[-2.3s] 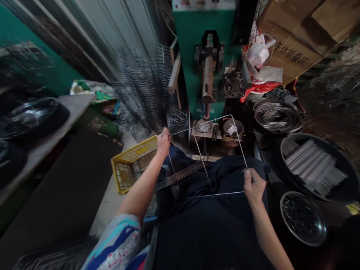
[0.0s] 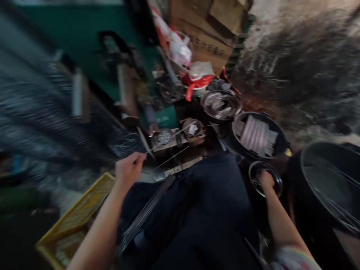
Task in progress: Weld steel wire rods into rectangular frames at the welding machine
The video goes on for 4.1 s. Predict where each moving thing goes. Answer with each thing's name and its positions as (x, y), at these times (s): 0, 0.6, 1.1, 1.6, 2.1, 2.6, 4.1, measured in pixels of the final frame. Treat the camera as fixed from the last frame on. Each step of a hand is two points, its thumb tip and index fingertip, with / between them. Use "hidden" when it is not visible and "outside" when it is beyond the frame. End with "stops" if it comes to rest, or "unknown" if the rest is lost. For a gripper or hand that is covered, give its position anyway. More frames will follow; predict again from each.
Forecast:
rectangular wire frame with crossbar: (172, 148) (146, 154) (143, 150) (143, 146) (141, 144) (139, 143) (144, 141)
left hand: (142, 158)/(143, 160) (124, 166)/(126, 173) (119, 170)/(124, 177) (124, 169)/(129, 175) (123, 170)/(127, 176) (121, 168)/(124, 175) (124, 154)/(125, 162)
right hand: (257, 174)/(258, 173) (233, 155)/(233, 152) (158, 151)/(165, 154) (145, 146)/(152, 149) (143, 145)/(150, 148) (141, 143)/(148, 146) (168, 153)/(174, 157)

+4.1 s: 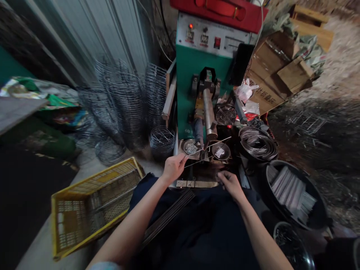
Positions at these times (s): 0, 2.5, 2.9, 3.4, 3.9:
left hand: (188, 158)/(184, 164) (93, 229)/(93, 229) (145, 241)/(143, 241) (150, 218)/(149, 223) (174, 180)/(170, 182)
right hand: (219, 173)/(219, 179) (232, 185)/(239, 185) (230, 187)/(235, 187) (240, 190)/(242, 190) (242, 191)/(243, 190)

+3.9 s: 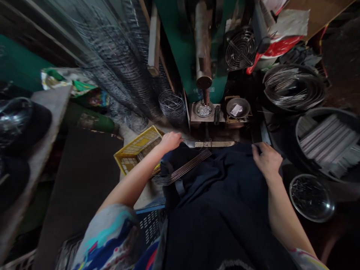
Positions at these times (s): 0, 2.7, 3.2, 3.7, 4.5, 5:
rectangular steel wire frame: hidden hidden (228, 154) (251, 169) (261, 177) (258, 171)
straight steel rod: hidden (308, 136) (299, 135) hidden hidden hidden
right hand: (256, 146)/(257, 146) (303, 155)/(301, 149) (301, 158)/(299, 151) (270, 111)/(266, 106) (220, 123)/(227, 127) unknown

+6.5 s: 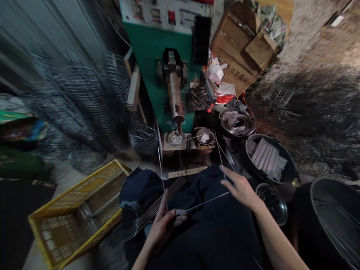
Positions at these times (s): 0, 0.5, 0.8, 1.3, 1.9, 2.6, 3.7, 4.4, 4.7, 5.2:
rectangular steel wire frame: (195, 173) (191, 172) (191, 173) (195, 170) (191, 172) (191, 176) (188, 173) (186, 161) (174, 128) (166, 120)
straight steel rod: (220, 156) (216, 158) (211, 160) (193, 164) (190, 171) (191, 176) (188, 171) (186, 161) (174, 128) (166, 120)
left hand: (177, 210)/(166, 193) (177, 211)/(164, 195) (177, 211)/(164, 196) (178, 211)/(166, 197) (166, 218)/(156, 198) (163, 234)/(152, 207) (160, 232)/(148, 204) (160, 209)/(151, 187) (154, 159)/(144, 145) (150, 153)/(138, 141)
right hand: (223, 181)/(220, 167) (216, 178)/(215, 163) (210, 177)/(210, 162) (197, 176)/(193, 163) (200, 213)/(191, 195) (203, 223)/(193, 204) (197, 222)/(188, 200) (193, 199)/(188, 182) (187, 151)/(187, 139) (200, 125)/(200, 118)

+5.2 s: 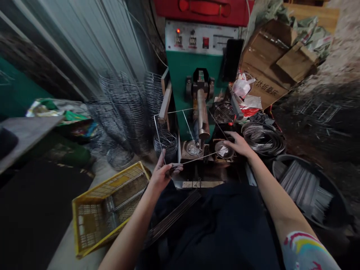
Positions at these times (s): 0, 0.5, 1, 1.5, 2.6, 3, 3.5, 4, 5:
rectangular steel wire frame: (190, 133) (195, 148) (193, 155) (193, 155) (197, 155) (196, 155) (189, 142) (187, 136) (185, 133)
straight steel rod: (190, 133) (195, 148) (193, 155) (193, 155) (197, 155) (196, 155) (189, 142) (187, 136) (185, 133)
left hand: (173, 166)/(163, 151) (176, 183)/(165, 166) (167, 186)/(166, 176) (167, 189)/(164, 180) (172, 189)/(178, 189) (178, 189)/(172, 176) (173, 172)/(164, 158) (171, 163)/(162, 153) (174, 157)/(167, 149)
right hand: (224, 142)/(223, 133) (206, 178)/(205, 172) (211, 176)/(216, 178) (219, 179)/(221, 172) (228, 153)/(229, 153) (229, 153)/(229, 148) (217, 153)/(216, 146) (215, 149)/(218, 148) (214, 139)/(218, 140)

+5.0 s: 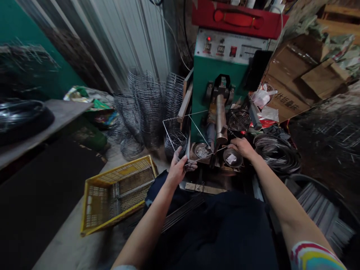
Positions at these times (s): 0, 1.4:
rectangular steel wire frame: (201, 135) (212, 201)
straight steel rod: (201, 135) (212, 201)
left hand: (188, 156)/(181, 148) (182, 230)/(181, 207)
right hand: (228, 145)/(231, 146) (255, 199)/(250, 193)

